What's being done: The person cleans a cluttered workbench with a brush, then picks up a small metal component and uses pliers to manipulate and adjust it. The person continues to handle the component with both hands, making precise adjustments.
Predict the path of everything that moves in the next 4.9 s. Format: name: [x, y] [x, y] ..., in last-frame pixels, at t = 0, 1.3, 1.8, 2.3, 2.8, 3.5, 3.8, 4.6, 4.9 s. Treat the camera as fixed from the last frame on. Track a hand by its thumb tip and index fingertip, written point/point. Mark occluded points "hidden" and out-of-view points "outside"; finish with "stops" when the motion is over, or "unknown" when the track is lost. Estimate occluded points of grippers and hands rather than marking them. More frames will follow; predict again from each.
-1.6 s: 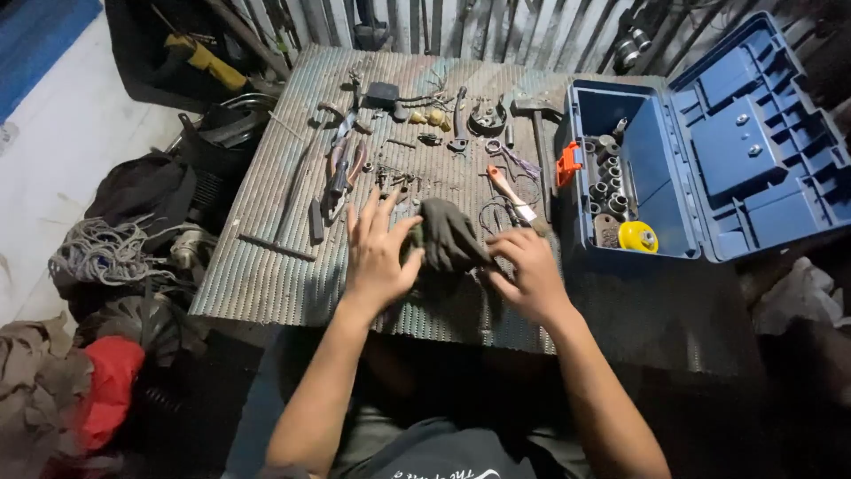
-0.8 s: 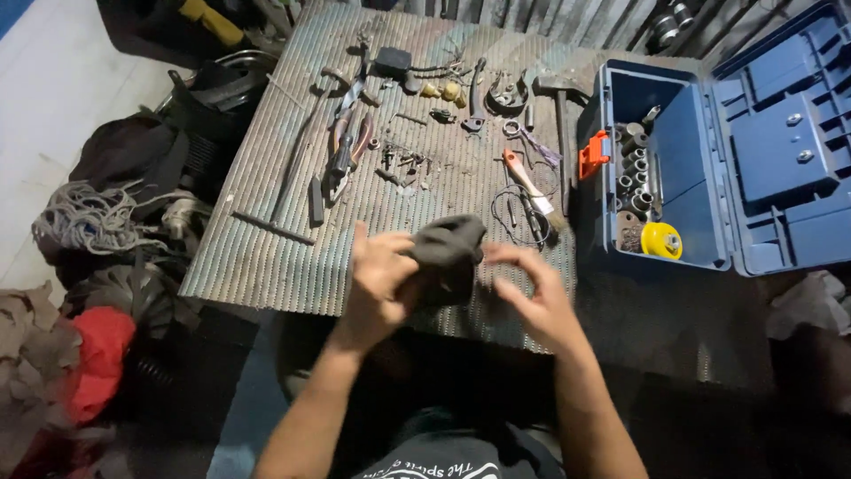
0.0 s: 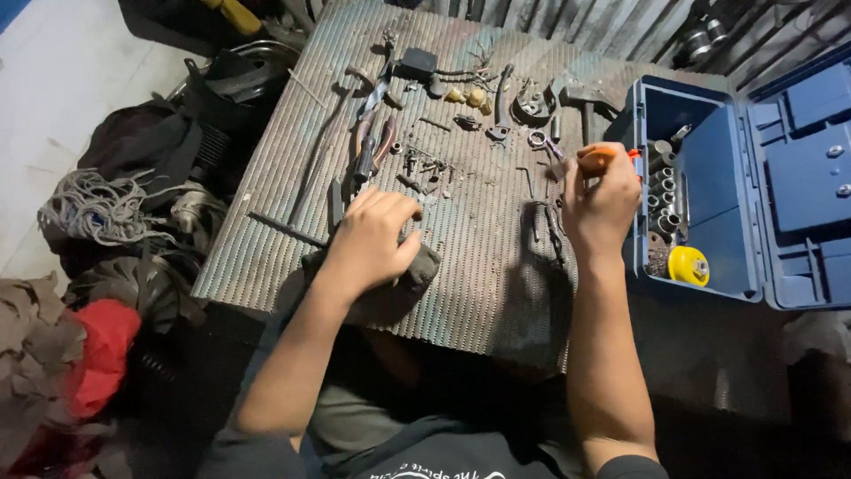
left hand: [420, 237]/[422, 221] [526, 103]/[519, 99] [439, 117]/[435, 108] [437, 172]/[441, 157] [516, 118]/[511, 111] [417, 132]/[415, 121] [424, 165]/[423, 157] [502, 134]/[499, 123] [540, 114]/[539, 90]

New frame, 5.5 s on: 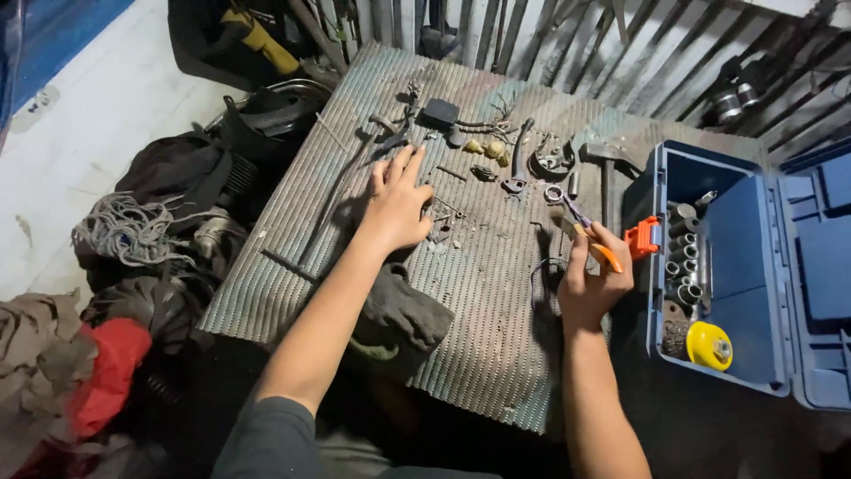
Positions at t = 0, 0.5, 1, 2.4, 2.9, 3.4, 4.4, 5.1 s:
orange-handled paintbrush: [592, 243] [591, 240] [597, 238] [599, 241] [593, 240] [595, 245] [610, 243] [606, 245]
left hand: [424, 221]/[423, 203] [461, 200]/[463, 184] [551, 164]/[559, 139] [520, 164]/[517, 151] [480, 186]/[476, 167] [438, 225]/[436, 217] [527, 151]/[519, 145] [447, 232]/[445, 219]
right hand: [581, 232]/[594, 223] [581, 230]/[592, 220] [588, 228]/[598, 219] [587, 231]/[598, 222] [583, 229]/[594, 220] [584, 234]/[597, 226] [606, 238]/[617, 228] [602, 238]/[620, 228]

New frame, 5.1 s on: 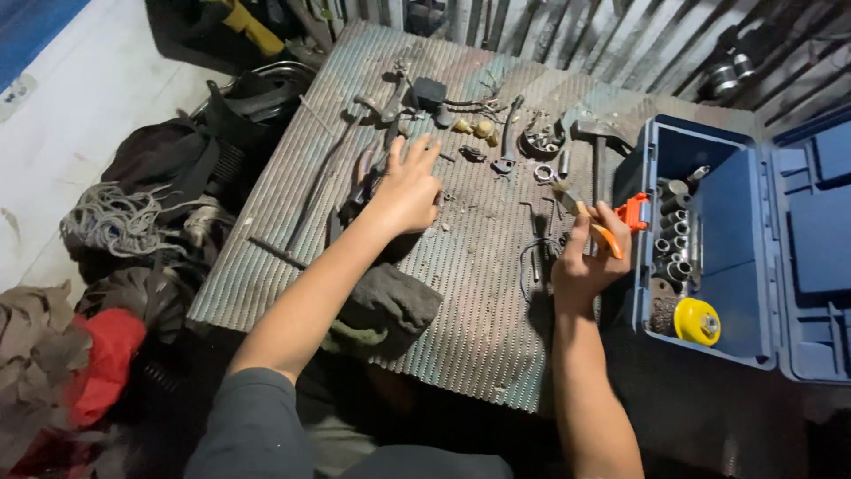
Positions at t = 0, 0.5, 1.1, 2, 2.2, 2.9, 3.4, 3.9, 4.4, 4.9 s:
left hand: [433, 212]/[430, 199] [521, 156]/[517, 140] [399, 156]/[395, 147] [399, 194]/[404, 181] [402, 196]/[404, 182] [407, 203]/[410, 190] [439, 206]/[442, 197] [501, 161]/[501, 148] [445, 131]/[444, 121] [426, 157]/[430, 153]

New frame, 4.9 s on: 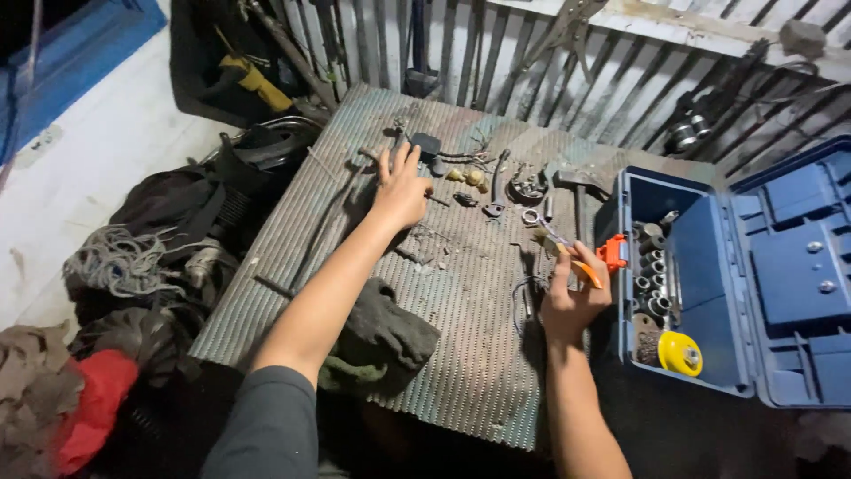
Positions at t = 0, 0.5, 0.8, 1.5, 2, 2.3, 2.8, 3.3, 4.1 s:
orange-handled paintbrush: [570, 261] [570, 259] [575, 260] [560, 258] [461, 185] [453, 178] [532, 305] [647, 333] [682, 371]
red-handled pliers: [372, 218] [372, 218] [372, 218] [372, 218] [372, 218] [372, 218] [372, 218] [369, 224] [482, 292]
thin metal pin: [437, 200] [480, 165] hidden hidden hidden hidden hidden hidden hidden
left hand: [423, 202]/[427, 198] [477, 181]/[473, 168] [524, 174]/[522, 154] [408, 264]/[402, 254] [392, 261]/[384, 259] [384, 254]/[371, 254] [373, 243]/[368, 224] [362, 231]/[361, 213] [460, 309]/[463, 282]
right hand: [563, 251]/[576, 242] [559, 250]/[572, 240] [566, 252]/[578, 242] [550, 248]/[562, 240] [442, 194]/[444, 183] [443, 188]/[442, 173] [528, 299]/[528, 287] [649, 337]/[663, 323] [682, 371]/[699, 358]

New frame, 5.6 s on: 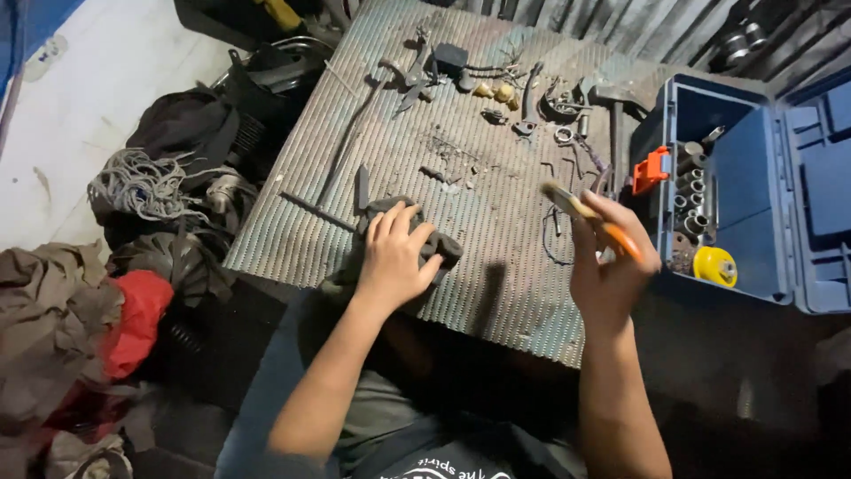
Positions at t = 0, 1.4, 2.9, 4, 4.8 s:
orange-handled paintbrush: [593, 221] [584, 146] [501, 107] [421, 98] [511, 152]
left hand: [438, 260]/[431, 228] [444, 261]/[433, 231] [444, 261]/[433, 231] [442, 262]/[430, 233] [426, 131]/[426, 124]
right hand: [581, 213]/[588, 198] [563, 146]/[565, 148] [489, 115]/[493, 111] [408, 112]/[409, 104] [505, 151]/[504, 137]

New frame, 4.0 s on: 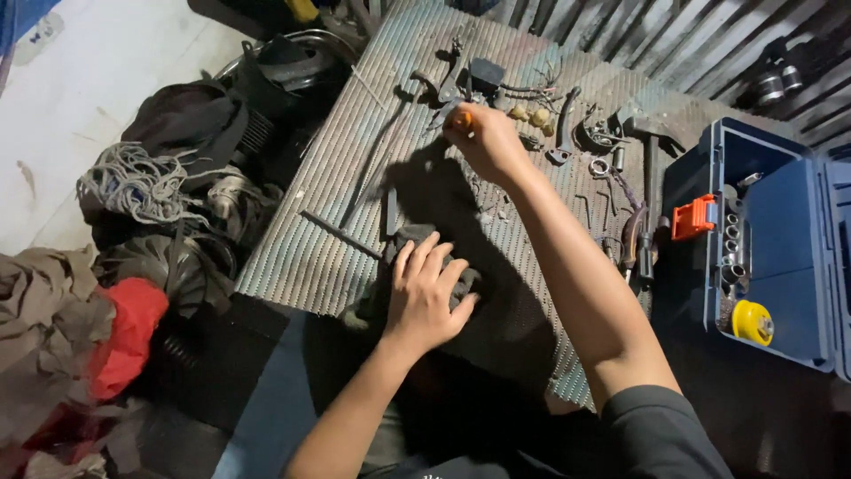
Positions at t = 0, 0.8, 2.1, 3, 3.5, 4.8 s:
dark olive rag: [423, 273] [434, 291] stops
orange-handled paintbrush: [460, 121] [558, 191] [563, 192] [581, 192] [573, 197] [729, 213]
short dark flat bar: [391, 212] [391, 212] [391, 212] [391, 212] [391, 212] [534, 253]
left hand: [473, 299]/[463, 268] [458, 152]/[457, 144] [279, 181]/[278, 161] [456, 198]/[464, 184] [425, 286]/[415, 263] [531, 232]/[530, 219]
right hand: [444, 135]/[446, 126] [551, 188]/[552, 175] [554, 187]/[556, 177] [574, 182]/[578, 173] [568, 186]/[573, 175] [722, 202]/[737, 180]

